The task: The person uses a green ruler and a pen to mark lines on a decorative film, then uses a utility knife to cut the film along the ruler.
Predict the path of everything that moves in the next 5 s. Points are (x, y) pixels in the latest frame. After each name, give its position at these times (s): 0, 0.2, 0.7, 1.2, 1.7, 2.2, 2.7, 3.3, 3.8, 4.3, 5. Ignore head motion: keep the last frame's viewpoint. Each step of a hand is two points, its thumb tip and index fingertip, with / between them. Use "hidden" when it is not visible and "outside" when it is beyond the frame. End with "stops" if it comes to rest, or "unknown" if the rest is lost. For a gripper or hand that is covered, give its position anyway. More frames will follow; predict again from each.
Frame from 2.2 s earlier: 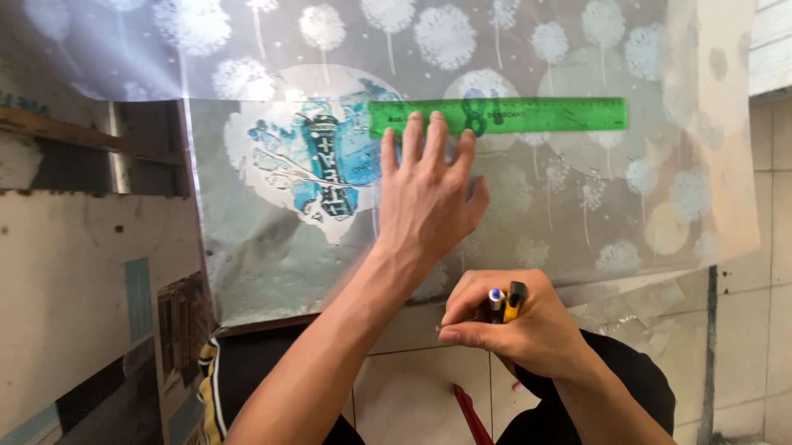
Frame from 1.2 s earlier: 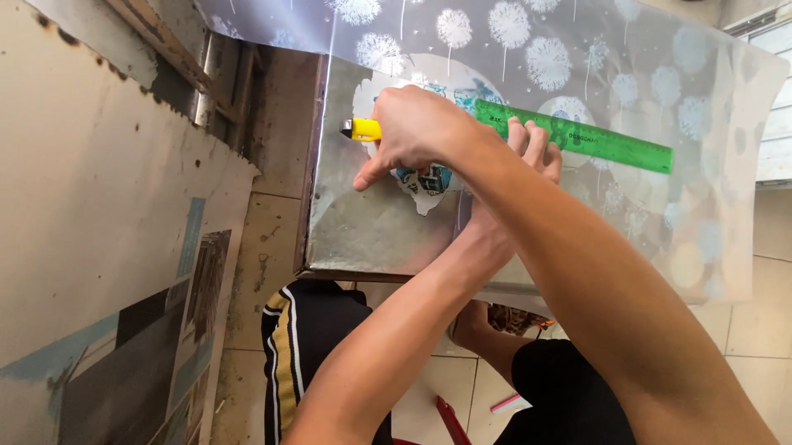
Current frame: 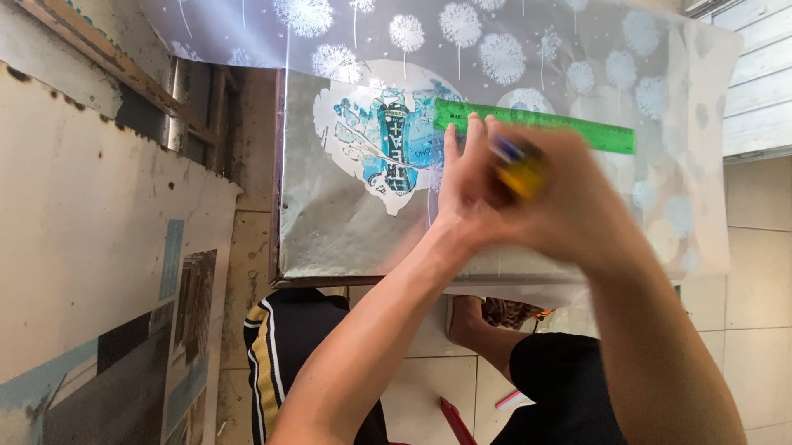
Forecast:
yellow utility knife: (522, 176) (637, 315) (534, 392) (537, 372) (605, 234) (608, 184) stops
blue and white pen: (507, 151) (615, 303) (622, 271) (627, 248) (630, 230) (619, 194) (644, 157) (639, 159) (641, 156) (633, 158) (644, 138)
left hand: (515, 197)/(505, 139) (510, 176)/(508, 142) (520, 181)/(517, 140) (519, 180)/(517, 140) (514, 183)/(517, 141) (529, 181)/(523, 126) (543, 173)/(534, 118) (544, 168)/(537, 117) (544, 170)/(535, 120) (566, 174)/(562, 121) (584, 179)/(568, 123)
right hand: (448, 225)/(489, 200) (559, 309)/(534, 293) (487, 388)/(494, 406) (520, 354)/(504, 349) (612, 222)/(592, 233) (602, 196)/(607, 177) (607, 152)/(630, 126) (610, 148)/(627, 129) (612, 147)/(627, 127) (612, 148)/(623, 131) (628, 143)/(629, 141)

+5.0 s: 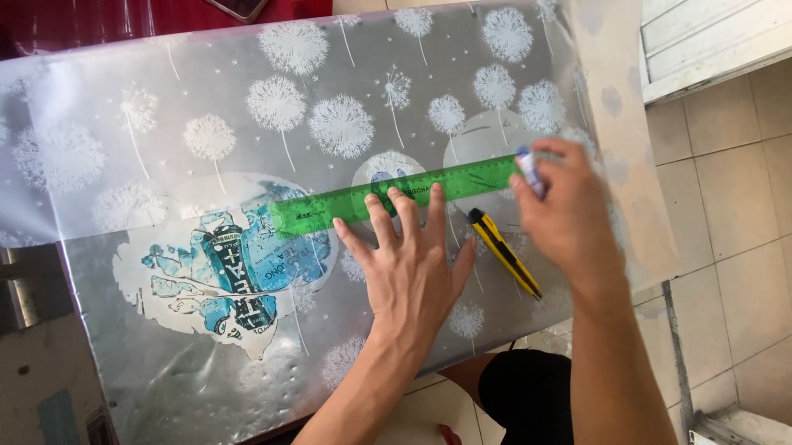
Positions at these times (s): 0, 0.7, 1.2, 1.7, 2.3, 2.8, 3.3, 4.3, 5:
blue and white pen: (531, 173) (548, 141) (568, 145) (546, 157) (509, 142) (500, 132) (491, 135) (496, 137) (552, 277)
left hand: (474, 241)/(433, 186) (469, 236)/(433, 184) (469, 237)/(434, 185) (468, 238)/(432, 185) (467, 237)/(434, 184) (462, 239)/(434, 186) (461, 239)/(433, 185) (461, 240)/(432, 187) (457, 253)/(430, 208)
right hand: (514, 185)/(518, 177) (562, 121)/(529, 124) (579, 115)/(608, 65) (593, 104)/(550, 126) (464, 145)/(463, 133) (462, 143)/(462, 146) (454, 144)/(456, 148) (453, 150)/(454, 148) (522, 263)/(533, 235)

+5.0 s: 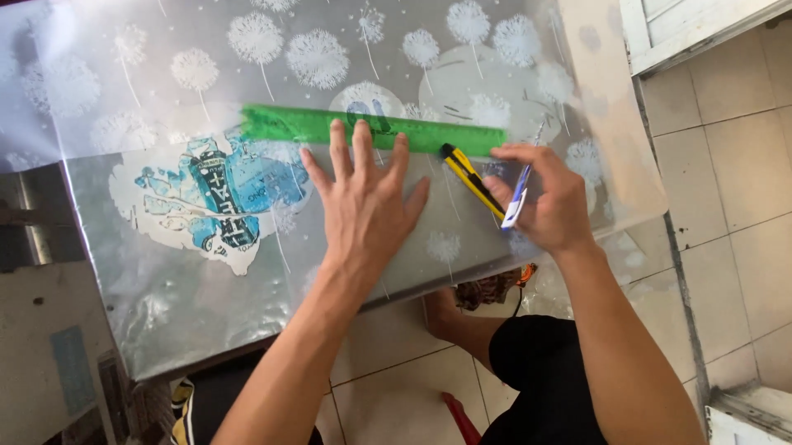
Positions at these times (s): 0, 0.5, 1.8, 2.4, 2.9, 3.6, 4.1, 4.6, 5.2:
green ruler: (375, 131) (336, 168) (383, 219) (400, 185) (396, 181) (391, 250) (388, 258) (391, 286) (401, 297)
yellow utility knife: (474, 183) (425, 253) (489, 131) (487, 130) (485, 129) (479, 94) (482, 129) (474, 101) (479, 97)
blue and white pen: (517, 195) (462, 276) (517, 159) (516, 159) (515, 159) (502, 120) (510, 149) (498, 119) (504, 120)
dandelion-patterned translucent film: (371, 105) (393, 130) (422, 158) (432, 158) (432, 161) (443, 157) (428, 163) (416, 162) (409, 170)
left hand: (427, 179)/(398, 134) (373, 213)/(348, 188) (394, 282)/(396, 197) (426, 230)/(410, 147) (416, 201)/(401, 115) (396, 283)/(323, 228) (394, 321)/(337, 263) (404, 355)/(351, 308) (351, 355)/(352, 312)
right hand: (488, 183)/(498, 155) (433, 286)/(435, 264) (505, 151)/(504, 144) (502, 152)/(503, 144) (503, 151)/(501, 143) (493, 112)/(489, 106) (500, 146)/(491, 134) (488, 115)/(479, 106) (492, 111)/(488, 97)

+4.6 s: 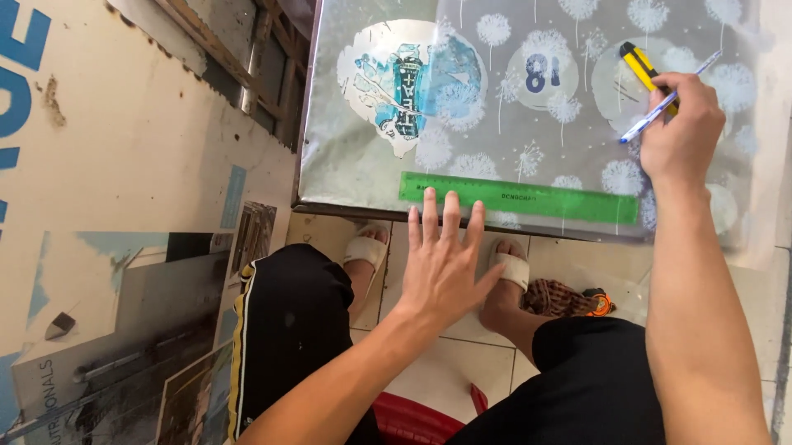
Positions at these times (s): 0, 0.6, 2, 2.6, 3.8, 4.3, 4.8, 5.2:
green ruler: (520, 198) (522, 213) (524, 226) stops
yellow utility knife: (650, 78) (660, 72) (639, 126) (641, 122) (667, 125) stops
blue and white pen: (669, 99) (679, 97) (662, 151) (666, 147) (617, 194) stops
dandelion-patterned translucent film: (582, 105) (575, 105) (566, 125) (578, 128) stops
left hand: (502, 265)/(479, 202) (453, 252)/(477, 207) (451, 223)/(467, 215) (452, 222)/(476, 215) (454, 225)/(475, 218) stops
right hand: (660, 93)/(655, 81) (668, 87)/(673, 70) (652, 141)/(648, 126) (649, 140)/(651, 126) (565, 201)/(571, 212) stops

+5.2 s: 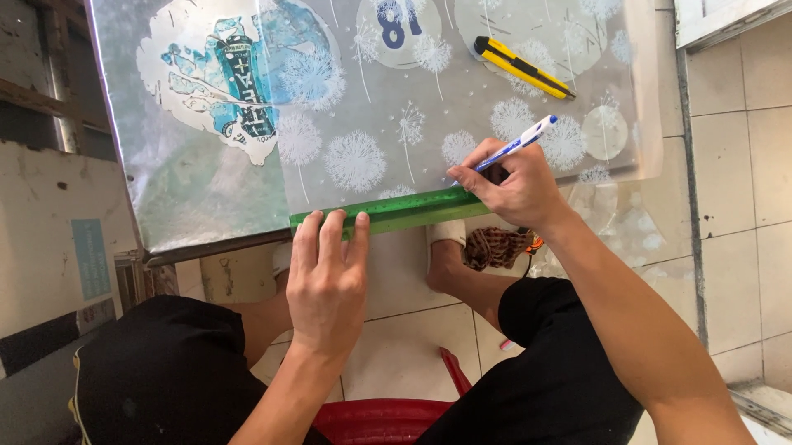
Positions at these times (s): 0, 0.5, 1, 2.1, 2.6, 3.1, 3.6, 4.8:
green ruler: (418, 208) (372, 242) (383, 177) (417, 82) (420, 134) (417, 104) (419, 138) (452, 152)
blue and white pen: (502, 151) (562, 131) (560, 124) (490, 154) (524, 191) (528, 174) (542, 197) (546, 129)
dandelion-patterned translucent film: (442, 87) (442, 87) (462, 65) (450, 55) (447, 43) (451, 35) (450, 44) (423, 44)
left hand: (343, 237)/(362, 222) (324, 227)/(344, 217) (330, 106)/(364, 109) (410, 68)/outside (431, 134)/(410, 47) (433, 90)/outside (432, 131)/(409, 35) (219, 8)/outside
right hand: (450, 170)/(458, 178) (527, 110)/(531, 86) (547, 100)/(558, 79) (460, 145)/(461, 114) (491, 177)/(485, 155) (493, 158)/(492, 135) (506, 178)/(504, 162) (508, 125)/(519, 88)

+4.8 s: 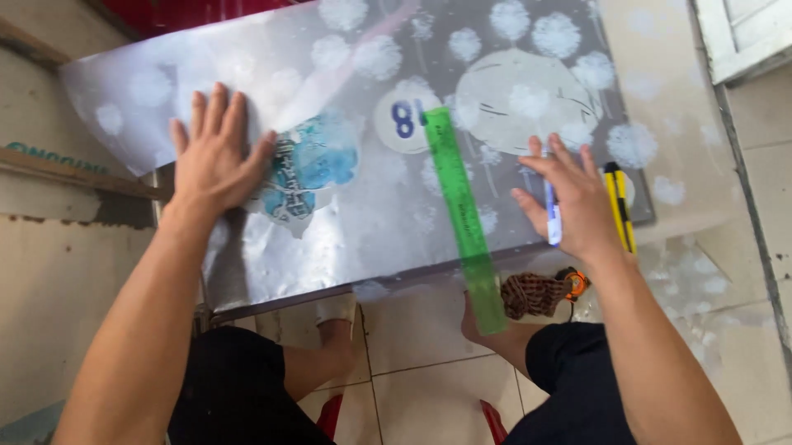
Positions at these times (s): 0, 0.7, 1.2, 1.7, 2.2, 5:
green ruler: (465, 220) (459, 205) (461, 199) (462, 197) (463, 197) (455, 154)
blue and white pen: (549, 198) (547, 198) (547, 190) (549, 190) (550, 189) (520, 210)
dandelion-patterned translucent film: (433, 136) (458, 136) (459, 131) (461, 131) (464, 136) (465, 151)
left hand: (275, 131)/(239, 88) (472, 183)/(447, 111) (476, 174)/(450, 106) (476, 172)/(453, 104) (474, 173)/(454, 104) (469, 121)/(446, 49)
right hand: (515, 196)/(522, 164) (509, 198)/(516, 164) (511, 189)/(517, 157) (511, 189)/(517, 157) (514, 186)/(522, 157) (478, 236)/(481, 177)

